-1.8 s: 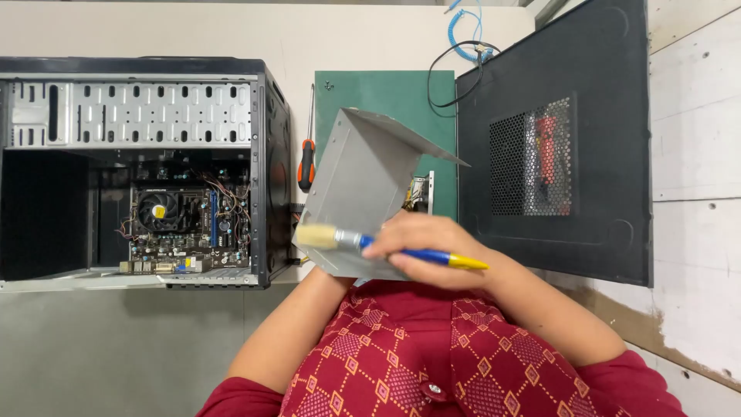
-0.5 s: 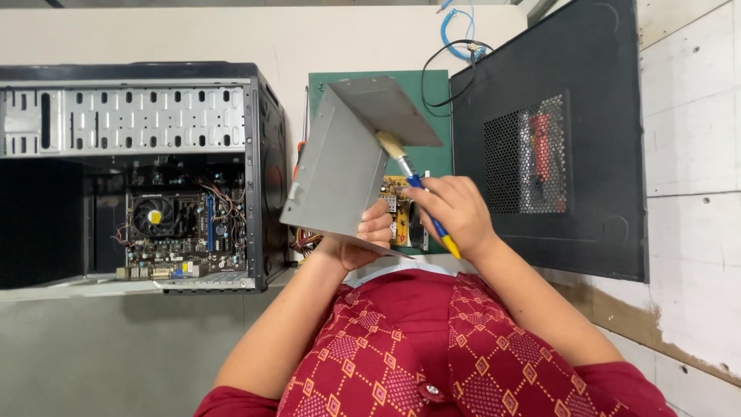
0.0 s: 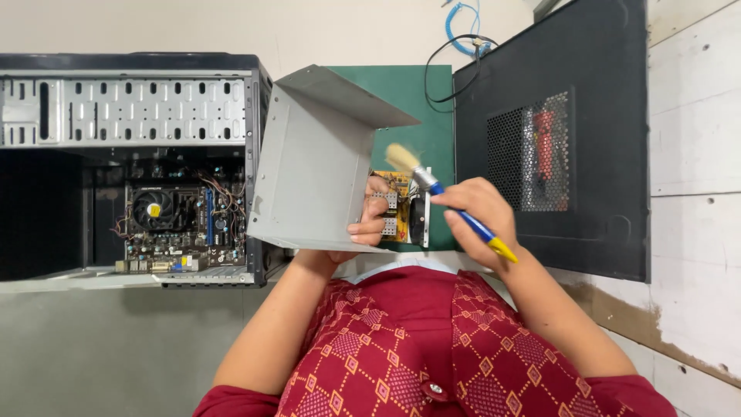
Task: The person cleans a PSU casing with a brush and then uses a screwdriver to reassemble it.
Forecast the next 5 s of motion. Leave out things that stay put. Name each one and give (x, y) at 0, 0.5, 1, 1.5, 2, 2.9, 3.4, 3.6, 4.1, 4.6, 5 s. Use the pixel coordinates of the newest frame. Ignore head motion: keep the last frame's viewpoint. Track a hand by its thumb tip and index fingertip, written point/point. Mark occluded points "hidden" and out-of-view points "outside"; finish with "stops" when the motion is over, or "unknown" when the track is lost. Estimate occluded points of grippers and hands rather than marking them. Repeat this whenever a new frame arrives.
grey metal PSU cover: (322, 162) (330, 184) (325, 179) (344, 161) (358, 162) (471, 203) (416, 222) (399, 206) stops
blue and yellow paintbrush: (446, 199) (419, 257) (417, 265) (448, 187) (441, 180) stops
left hand: (356, 182)/(384, 183) (377, 167)/(411, 190) (341, 187)/(399, 176) (328, 184)/(345, 194) (312, 175)/(329, 182) (349, 226)/(353, 201) (390, 207)/(391, 209) (365, 193)/(367, 192) (371, 190)/(370, 192) (369, 185)/(367, 182) (369, 184)/(365, 181)
right hand: (449, 213)/(432, 201) (417, 262)/(401, 267) (414, 268)/(399, 273) (460, 212)/(443, 181) (452, 183)/(439, 164) (472, 168)/(450, 153) (448, 192)/(458, 161) (421, 218)/(434, 201) (422, 217)/(434, 206) stops

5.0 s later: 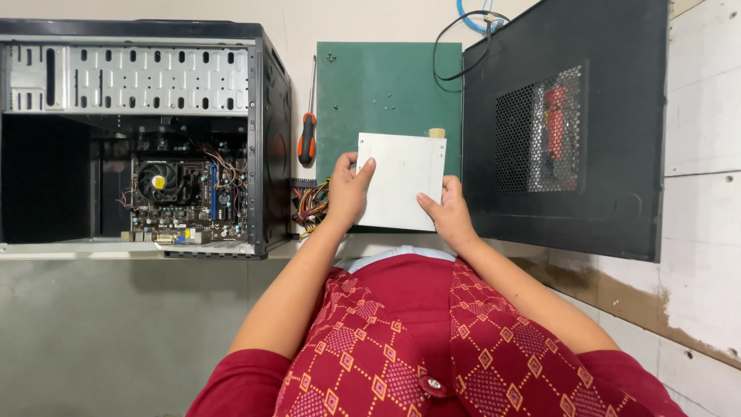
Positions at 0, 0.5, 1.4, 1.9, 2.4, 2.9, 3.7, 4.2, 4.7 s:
grey metal PSU cover: (399, 182) (394, 184) (389, 185) (386, 188) (385, 184) (385, 182) (383, 183) (389, 181) (389, 180)
left hand: (372, 160)/(368, 158) (369, 162)/(363, 161) (368, 161)/(361, 160) (358, 160)/(359, 169) (357, 177)/(347, 193) (360, 175)/(346, 193) (359, 176)/(344, 195) (365, 173)/(351, 191) (362, 174)/(351, 190)
right hand: (420, 194)/(433, 184) (411, 196)/(423, 185) (401, 198)/(410, 179) (427, 182)/(421, 188) (416, 198)/(426, 181) (415, 199)/(422, 183) (411, 208)/(423, 200) (405, 214)/(420, 212) (407, 212)/(424, 217)

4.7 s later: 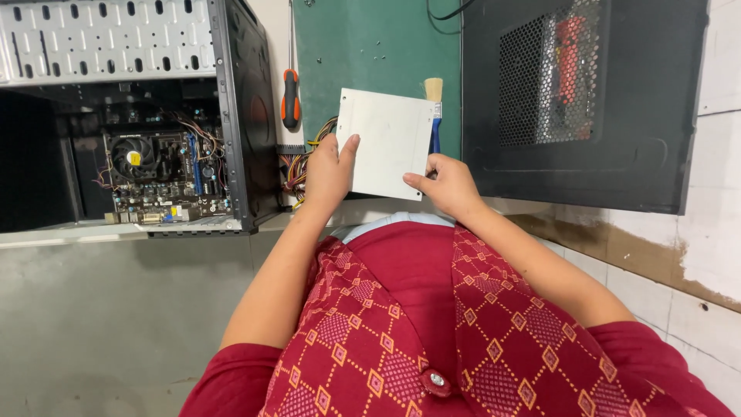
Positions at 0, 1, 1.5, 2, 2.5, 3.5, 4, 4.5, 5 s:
left hand: (354, 138)/(344, 158) (352, 134)/(349, 149) (333, 134)/(339, 154) (366, 140)/(360, 148) (376, 148)/(366, 146) (376, 141)/(342, 126) (377, 150)/(340, 130) stops
right hand: (406, 178)/(424, 183) (434, 143)/(427, 148) (405, 160)/(413, 167) (400, 183)/(409, 185) (401, 178)/(415, 169) (410, 154)/(429, 154) (407, 161)/(433, 159) (416, 144)/(437, 140) (396, 136)/(415, 107)

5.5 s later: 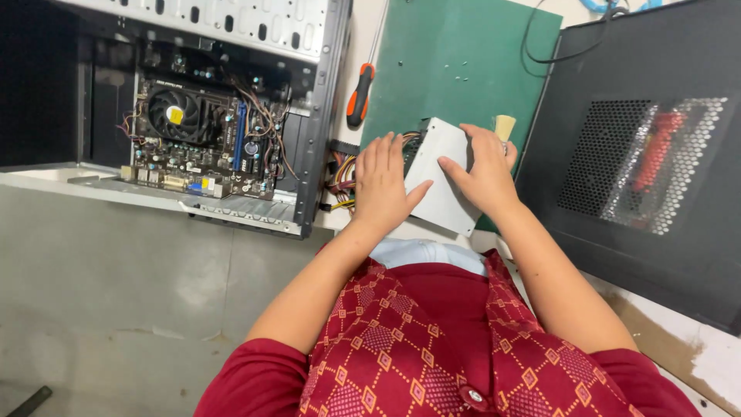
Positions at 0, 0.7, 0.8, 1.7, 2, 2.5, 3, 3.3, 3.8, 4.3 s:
grey metal PSU cover: (442, 176) (440, 178) (441, 179) (442, 178) (449, 178) (449, 179) (448, 179) (455, 176) (463, 170) (463, 170)
PSU base with circuit board and cables: (413, 145) (417, 141) (418, 141) (416, 141) (413, 147) (409, 150) (393, 178) hidden hidden hidden
left hand: (430, 184)/(399, 139) (427, 172)/(411, 135) (426, 170)/(411, 136) (419, 155)/(419, 133) (429, 154)/(419, 135) (428, 153)/(418, 131) (420, 136)/(420, 131) (419, 141)/(409, 126) (431, 218)/(404, 211) (464, 160)/(461, 117)
right hand: (441, 159)/(462, 127) (438, 159)/(450, 131) (440, 157)/(450, 132) (424, 158)/(428, 117) (471, 161)/(515, 123) (478, 165)/(495, 148) (473, 163)/(494, 148) (483, 159)/(508, 134) (479, 188)/(512, 149) (445, 225)/(462, 168)

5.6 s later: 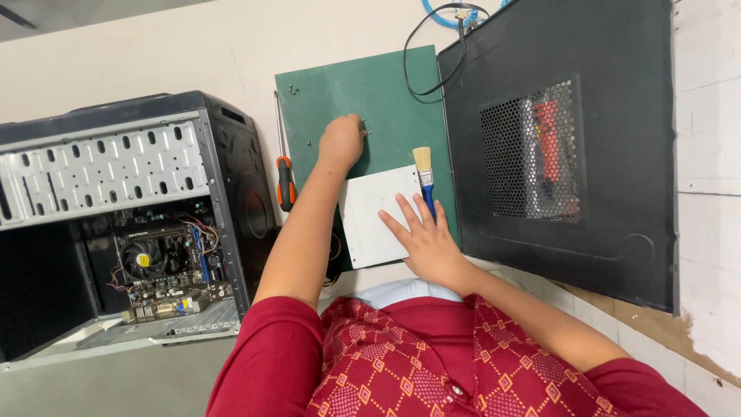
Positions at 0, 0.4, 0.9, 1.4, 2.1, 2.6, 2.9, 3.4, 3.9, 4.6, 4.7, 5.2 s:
orange and black screwdriver: (284, 164) (284, 164) (284, 164) (284, 164) (284, 164) (284, 164) (284, 164) (284, 158) (362, 208) (435, 256) (433, 259) (434, 266)
small silver screws: (364, 129) (343, 131) (358, 128) (355, 112) (341, 119) (278, 192) (284, 203) (293, 221) (302, 239) (342, 219) (345, 219) (344, 226)
left hand: (363, 133)/(357, 133) (345, 127)/(338, 123) (360, 127)/(352, 135) (386, 136)/(355, 124) (342, 103)/(341, 120) (278, 177)/(284, 189) (259, 227)/(266, 240) (286, 251)/(287, 250) (295, 232)/(313, 203) (335, 200)/(351, 186) (341, 199)/(354, 183) (341, 207)/(347, 188)
right hand: (407, 255)/(381, 213) (410, 257)/(382, 214) (410, 257)/(382, 216) (409, 257)/(381, 216) (434, 216)/(436, 192) (421, 206)/(415, 187) (306, 191)/(292, 179) (273, 178)/(296, 157) (377, 241)/(369, 216) (458, 296)/(463, 259) (457, 297)/(460, 262) (459, 298)/(462, 274)

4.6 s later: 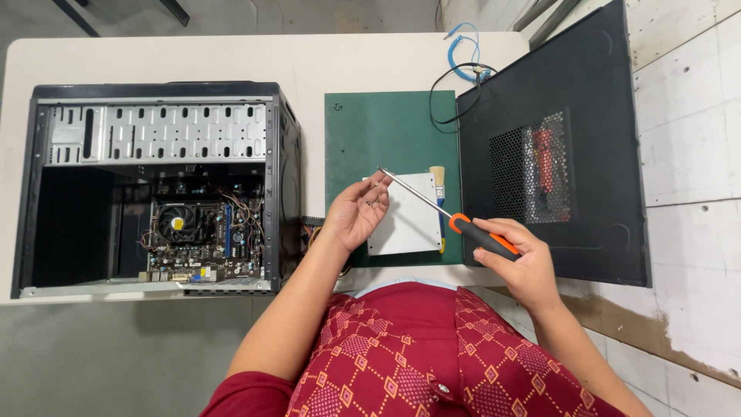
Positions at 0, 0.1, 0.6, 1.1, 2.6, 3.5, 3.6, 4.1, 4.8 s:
orange and black screwdriver: (456, 220) (454, 223) (455, 228) (457, 229) (501, 247) (479, 189) (479, 188) (479, 186) (470, 168)
left hand: (370, 180)/(383, 174) (374, 182)/(384, 173) (374, 186)/(379, 176) (379, 187)/(383, 177) (422, 252)/(425, 216) stops
right hand: (474, 254)/(480, 223) (473, 256)/(477, 226) (474, 257)/(479, 235) (476, 257)/(478, 236) (514, 249)/(526, 240) (488, 188)/(501, 179) (487, 187)/(501, 179) (487, 182)/(501, 173) (478, 168)/(478, 151)

